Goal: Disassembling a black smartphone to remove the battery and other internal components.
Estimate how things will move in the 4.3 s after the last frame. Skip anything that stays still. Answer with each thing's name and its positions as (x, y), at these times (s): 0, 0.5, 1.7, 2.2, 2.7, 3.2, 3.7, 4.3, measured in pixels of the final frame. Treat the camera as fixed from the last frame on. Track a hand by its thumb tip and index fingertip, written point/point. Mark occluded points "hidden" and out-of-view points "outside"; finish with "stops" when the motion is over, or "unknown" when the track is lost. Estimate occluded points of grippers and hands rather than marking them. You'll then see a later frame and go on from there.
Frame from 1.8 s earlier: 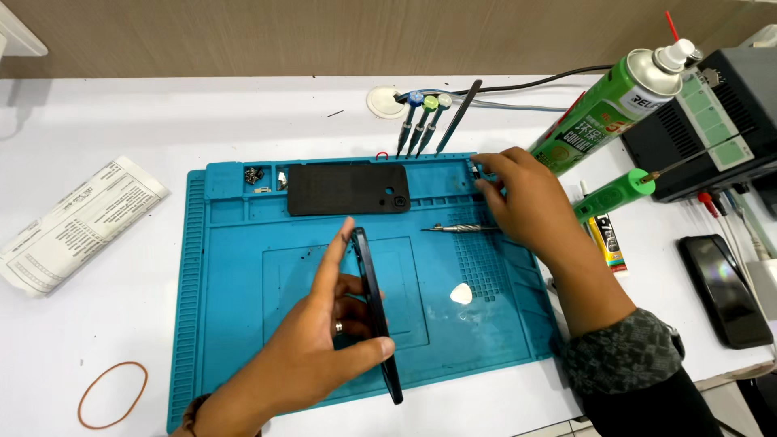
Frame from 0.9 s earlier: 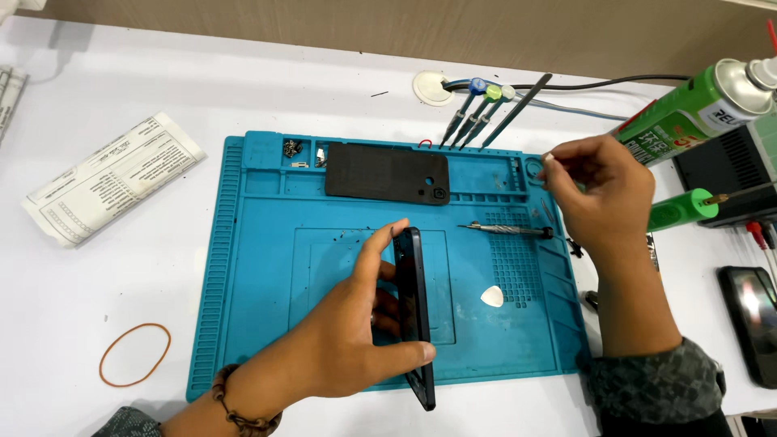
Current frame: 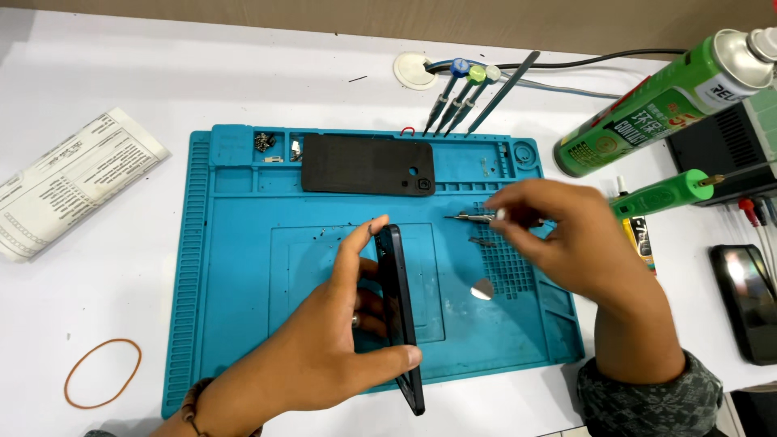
small white-handled SIM ejector pin: (500, 215) (490, 239) (523, 169) (534, 170) (544, 171) (557, 183) (461, 225) (411, 267)
right hand: (502, 209)/(503, 195) (490, 243)/(490, 238) (515, 188)/(510, 193) (511, 163)/(517, 174) (543, 167)/(550, 181) (539, 193)/(546, 198) (445, 233)/(465, 217) (414, 271)/(434, 262)

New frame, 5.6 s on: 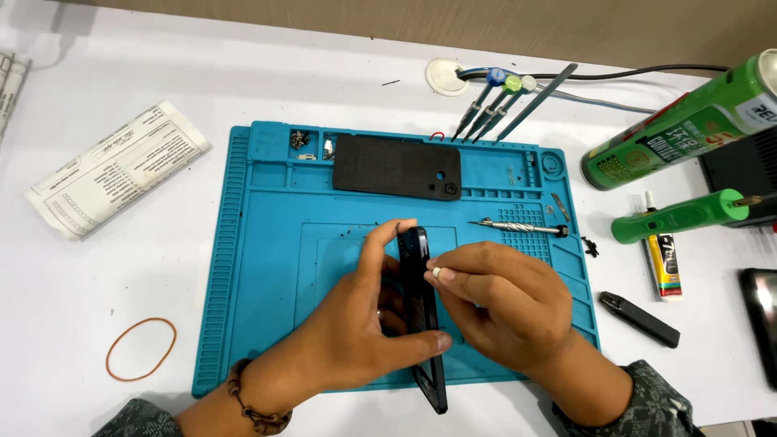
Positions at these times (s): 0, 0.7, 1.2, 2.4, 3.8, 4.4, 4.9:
black smartphone: (421, 316) (425, 318) (423, 299) (422, 267) (437, 248) (445, 258) (456, 281)
small white-handled SIM ejector pin: (436, 272) (536, 159) (532, 165) stops
SIM card tray: hidden hidden hidden hidden (373, 240) (315, 204) (315, 205)
left hand: (447, 344)/(419, 225) (448, 340)/(411, 220) (435, 330)/(398, 205) (371, 256)/(353, 213) (353, 240)/(347, 246) (300, 199)/(301, 215) (353, 232)/(356, 201)
right hand: (434, 277)/(444, 284) (537, 164)/(542, 159) (468, 304)/(473, 194) (403, 323)/(455, 226) (415, 301)/(471, 207) (430, 294)/(459, 208) (496, 295)/(399, 259)

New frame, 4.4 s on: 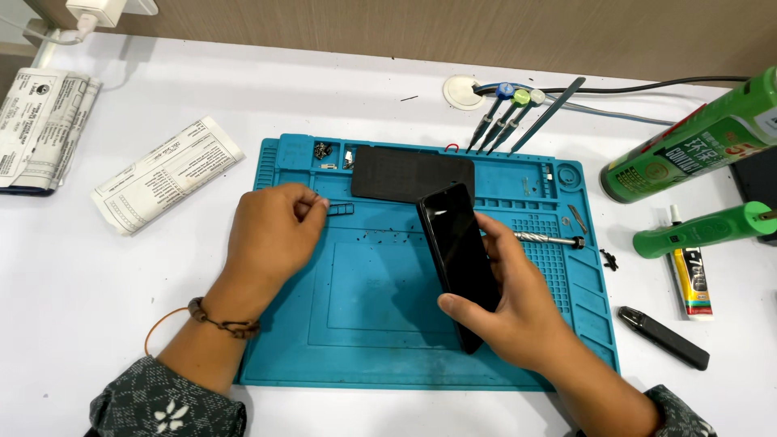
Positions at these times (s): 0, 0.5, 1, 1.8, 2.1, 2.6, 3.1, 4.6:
black smartphone: (459, 263) (466, 282) (461, 282) (435, 272) (431, 273) (430, 268) (427, 267) (468, 241)
left hand: (325, 203)/(325, 218) (370, 233)/(374, 204) (388, 253)/(391, 225) (389, 265)/(395, 244) (384, 265)/(392, 251) (383, 266)/(388, 253) (391, 277)/(395, 247) (434, 319)/(445, 317)
right hand: (443, 297)/(475, 216) (502, 295)/(413, 261) (502, 284)/(403, 275) (425, 325)/(454, 222) (422, 329)/(456, 224) (416, 329)/(461, 223) (421, 306)/(460, 225) (454, 273)/(498, 214)

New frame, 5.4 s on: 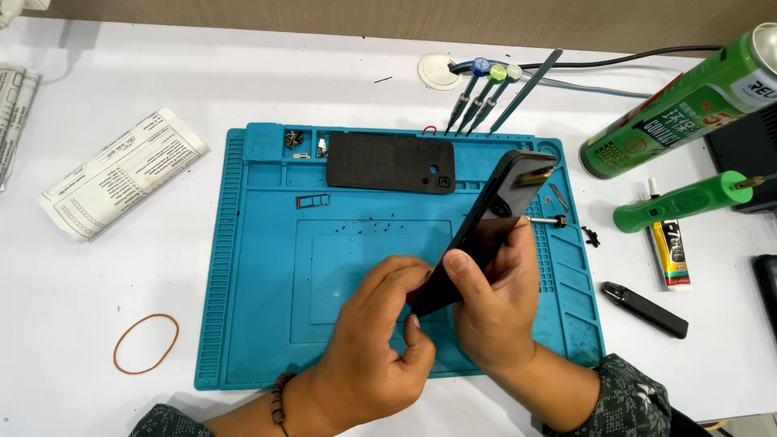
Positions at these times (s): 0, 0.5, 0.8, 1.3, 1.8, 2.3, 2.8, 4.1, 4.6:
black smartphone: (486, 231) (478, 236) (470, 219) (366, 234) (390, 294) (398, 308) (424, 314) (419, 315) (424, 319)
triangular prying pick: hidden hidden hidden hidden (495, 287) (497, 273) (450, 323) (440, 312) (442, 318)
left hand: (408, 328)/(434, 280) (398, 327)/(427, 273) (394, 295)/(416, 253) (331, 258)/(311, 214) (394, 309)/(396, 286) (392, 323)/(395, 299) (426, 328)/(418, 312) (435, 324)/(412, 321) (441, 327)/(407, 327)
right hand: (451, 251)/(477, 232) (477, 243)/(468, 246) (489, 234)/(463, 236) (428, 301)/(431, 299) (499, 297)/(510, 289) (495, 289)/(511, 290) (461, 328)/(452, 332) (440, 321)/(455, 311) (442, 324)/(452, 318)

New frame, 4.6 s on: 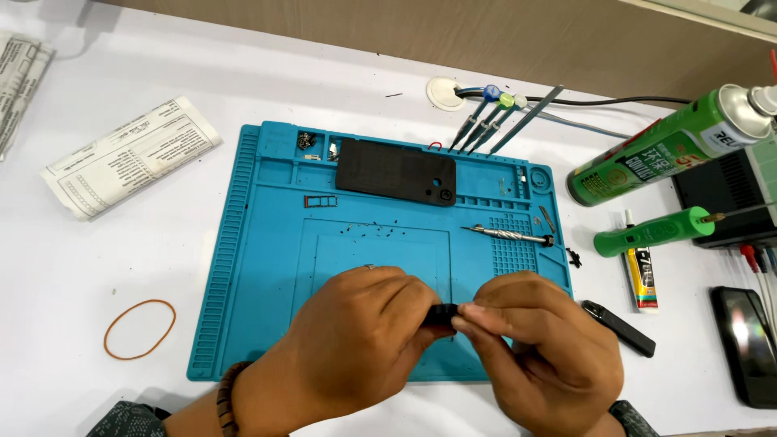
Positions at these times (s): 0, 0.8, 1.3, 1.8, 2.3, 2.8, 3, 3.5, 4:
black smartphone: (439, 314) (438, 297) (404, 308) (393, 305) (391, 302) (389, 303) (390, 300) (377, 301) (380, 301)
triangular prying pick: (459, 312) (476, 289) (460, 304) (460, 303) (459, 299) stops
left hand: (452, 324)/(420, 322) (429, 312)/(423, 312) (393, 317)/(399, 328) (374, 311)/(376, 300) (377, 307)/(374, 305) (373, 306)/(366, 314) (371, 314)/(375, 300) stops
right hand: (458, 319)/(470, 312) (473, 295)/(484, 291) (460, 314)/(469, 309) (460, 313)/(468, 305) (463, 305)/(466, 306) (461, 315)/(462, 311) (459, 309)/(463, 303) stops

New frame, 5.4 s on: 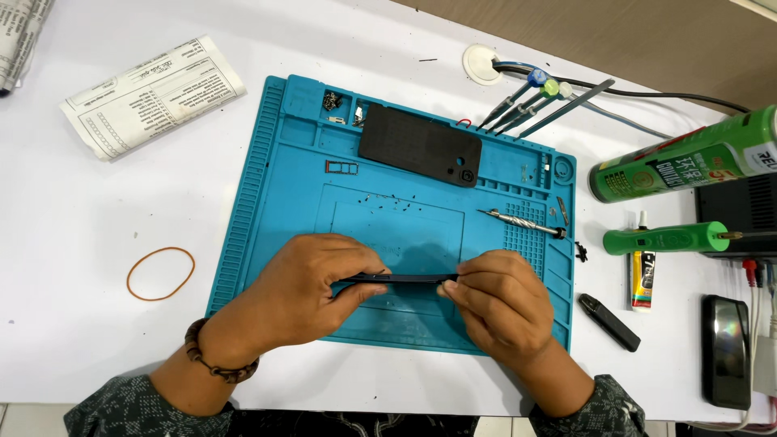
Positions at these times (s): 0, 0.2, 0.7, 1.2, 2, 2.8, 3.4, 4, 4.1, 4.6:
black smartphone: (386, 279) (386, 278) (379, 278) (369, 280) (351, 282) (320, 284) (353, 288) (413, 314) (432, 311) (459, 298)
triangular prying pick: (443, 286) (436, 286) (403, 287) (405, 289) (377, 291) (333, 289) (301, 289) (451, 313) (466, 309) (492, 304)
left hand: (388, 290)/(385, 281) (388, 289)/(385, 282) (384, 287)/(379, 286) (381, 291)/(381, 283) (357, 300)/(367, 267) (328, 290)/(340, 276) (322, 293)/(337, 287) (420, 328)/(449, 318) (441, 327)/(467, 321) (476, 314)/(480, 305)
right hand: (441, 286)/(449, 284) (430, 285)/(438, 284) (401, 291)/(413, 291) (399, 291)/(414, 286) (373, 297)/(386, 289) (331, 293)/(340, 290) (303, 289)/(312, 287) (451, 315)/(461, 314) (465, 312)/(476, 314) (490, 308)/(505, 310)

